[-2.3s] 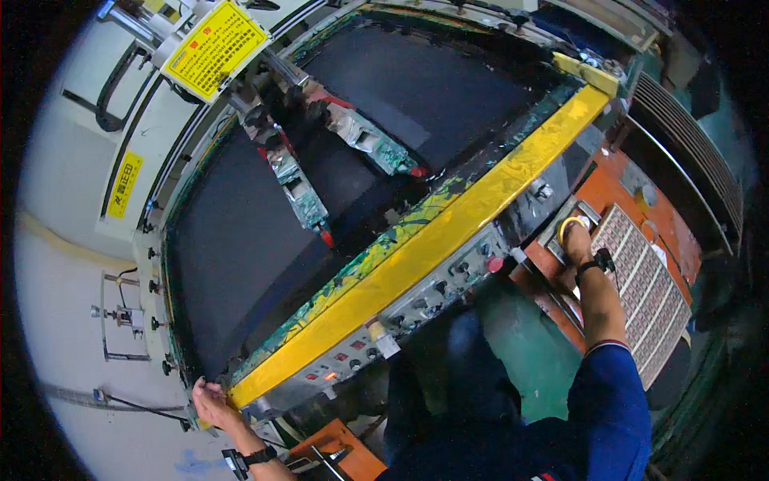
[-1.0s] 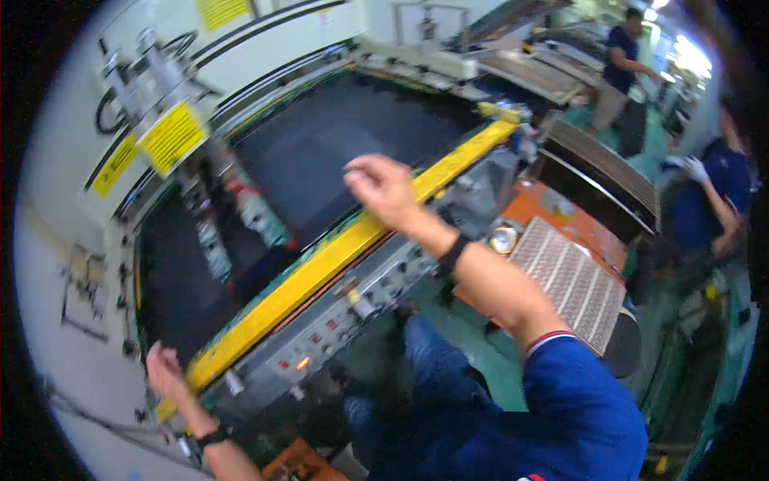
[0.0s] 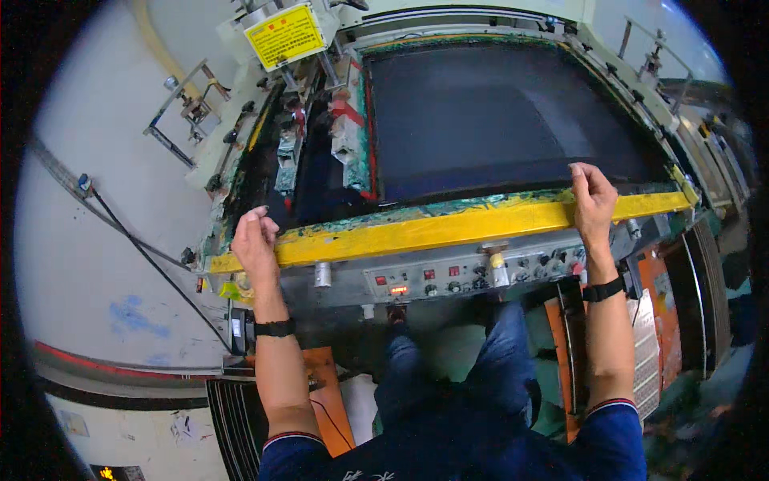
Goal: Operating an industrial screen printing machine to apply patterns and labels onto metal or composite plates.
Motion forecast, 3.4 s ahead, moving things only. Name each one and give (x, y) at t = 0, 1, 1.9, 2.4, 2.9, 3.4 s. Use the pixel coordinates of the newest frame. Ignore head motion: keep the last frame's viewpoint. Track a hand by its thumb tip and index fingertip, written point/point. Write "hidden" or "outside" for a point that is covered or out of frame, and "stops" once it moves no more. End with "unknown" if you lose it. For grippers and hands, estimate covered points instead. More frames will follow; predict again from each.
left hand: (252, 214)/(264, 210) (253, 212)/(265, 207) (248, 212)/(261, 207) (244, 214)/(257, 208) (243, 213)/(258, 208) (239, 211)/(249, 202)
right hand: (576, 170)/(573, 170) (580, 192)/(581, 182) (561, 229)/(567, 215) (555, 232)/(562, 217) stops

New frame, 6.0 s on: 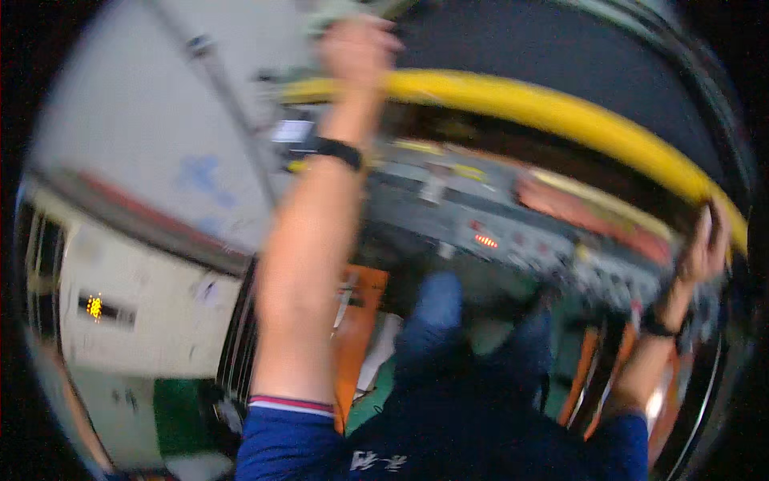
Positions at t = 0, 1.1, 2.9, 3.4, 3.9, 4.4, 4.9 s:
glossy black coated panel: hidden (580, 131) (289, 330) (262, 303) (264, 328) (264, 326) (258, 333)
left hand: (380, 29)/(390, 39) (476, 92)/(478, 94) (162, 367)/(138, 348) (222, 417)/(209, 398) (219, 412)/(211, 395) (203, 402)/(209, 392) (203, 405)/(209, 394)
right hand: (709, 225)/(715, 207) (704, 268)/(699, 265) (515, 146)/(466, 179) (382, 224)/(366, 205) (377, 207)/(363, 195) (370, 189)/(363, 188) (340, 200)/(327, 199)

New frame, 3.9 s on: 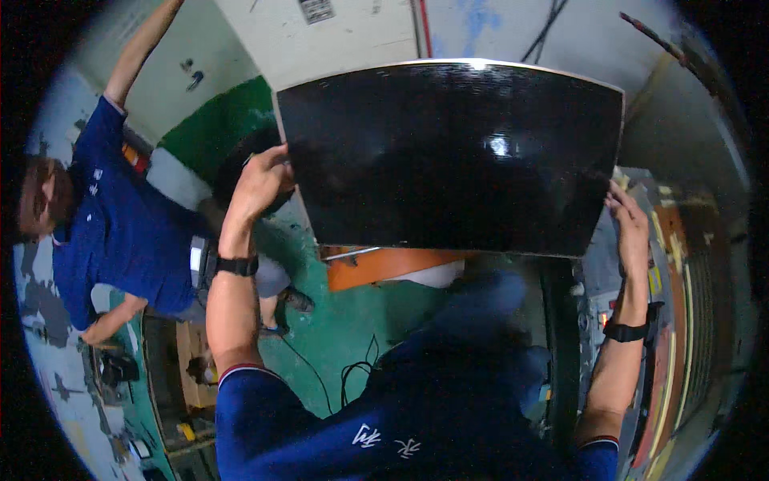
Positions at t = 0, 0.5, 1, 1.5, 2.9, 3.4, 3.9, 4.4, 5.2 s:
glossy black coated panel: (451, 159) (436, 155) (414, 153) (402, 153) (405, 146) (408, 158) (396, 175) (400, 164) (399, 174)
left hand: (280, 169)/(289, 147) (278, 144)/(293, 143) (268, 147)/(283, 144) (251, 159)/(262, 157) (262, 158)/(272, 148) (300, 212)/(286, 186) (301, 220)/(286, 203) (295, 223)/(283, 197) (298, 226)/(289, 200)
right hand: (616, 204)/(611, 185) (605, 184)/(596, 175) (579, 160)/(567, 147) (553, 149)/(547, 137) (570, 160)/(562, 146) (550, 168)/(552, 143) (519, 182)/(516, 156) (516, 166)/(511, 146) (516, 183)/(507, 158)

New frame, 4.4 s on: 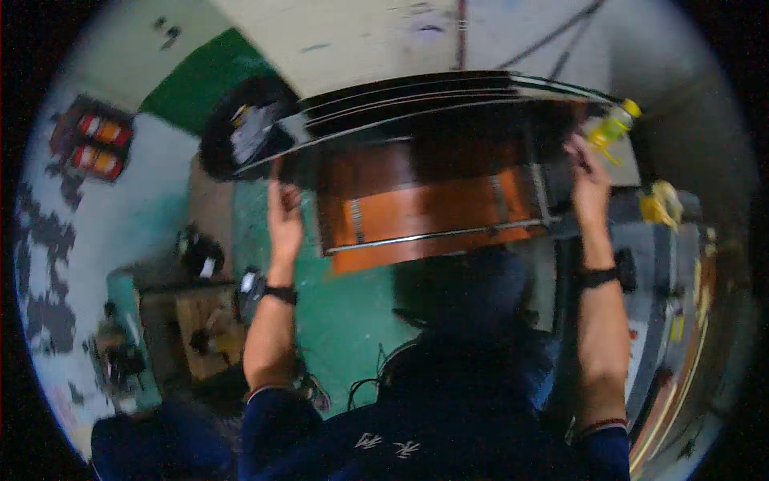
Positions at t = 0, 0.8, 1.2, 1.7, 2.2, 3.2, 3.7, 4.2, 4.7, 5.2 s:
glossy black coated panel: (430, 142) (427, 152) (428, 149) (434, 157) hidden hidden hidden hidden hidden hidden
copper patterned circuit panel: hidden hidden hidden hidden outside outside outside outside (658, 480) hidden
left hand: (290, 207)/(272, 177) (293, 207)/(280, 177) (286, 214)/(271, 178) (282, 207)/(265, 184) (607, 275)/(614, 265) (596, 415)/(596, 410) outside outside (702, 378)/(701, 377) (726, 305)/(736, 294)
right hand: (577, 165)/(575, 138) (570, 183)/(566, 150) (556, 173)/(554, 141) (542, 194)/(550, 168) (535, 453)/(547, 454) outside unknown

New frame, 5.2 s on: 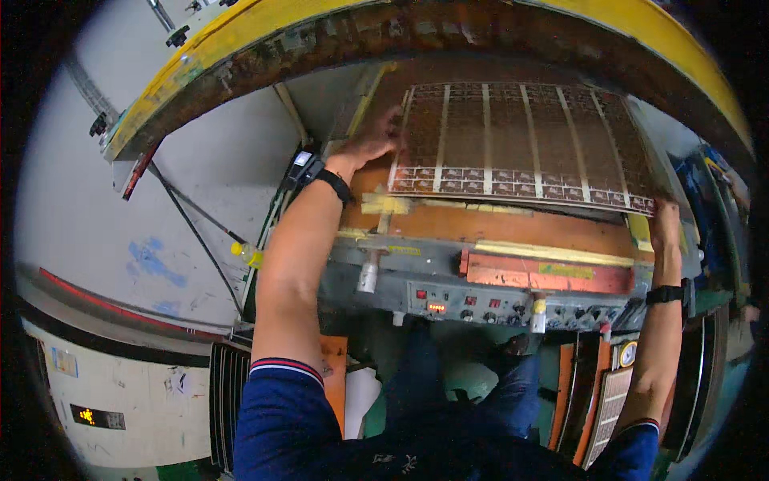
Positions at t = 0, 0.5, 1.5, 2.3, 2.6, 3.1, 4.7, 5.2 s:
copper patterned circuit panel: (523, 142) (509, 144) (511, 149) (515, 147) (512, 150) (521, 155) (572, 197) (572, 197)
left hand: (409, 145)/(406, 117) (409, 155)/(409, 119) (412, 160)/(411, 120) (411, 156)/(411, 117) (409, 159)/(409, 118) (400, 176)/(398, 150) (236, 204)/(235, 173) (88, 186)/(93, 176)
right hand: (659, 190)/(653, 183) (641, 191)/(641, 182) (643, 192)/(640, 188) (647, 193)/(643, 186) (638, 187)/(632, 181) (643, 200)/(643, 196) unknown

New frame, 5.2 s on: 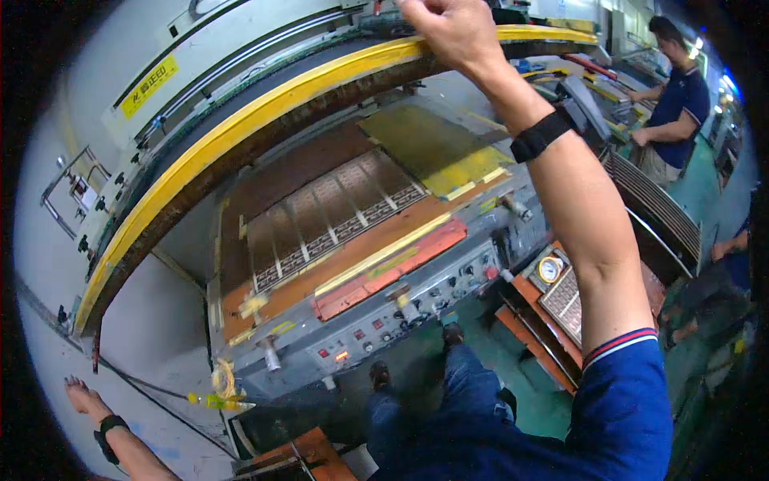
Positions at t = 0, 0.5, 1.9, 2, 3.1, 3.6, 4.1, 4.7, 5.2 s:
left hand: (66, 366)/(66, 359) (85, 245)/(93, 232) (213, 315)/(217, 309) (213, 316)/(217, 310) (285, 325)/(260, 275) (293, 343)/(261, 305) (322, 324)/(294, 288) (347, 309)/(316, 271) (353, 293)/(323, 257)
right hand: outside/(426, 14) (422, 29)/(437, 48) (434, 215)/(445, 223) (435, 215)/(445, 223) (299, 349)/(275, 276) (285, 381)/(251, 336) (310, 338)/(292, 293) (341, 327)/(323, 261) (351, 300)/(347, 258)

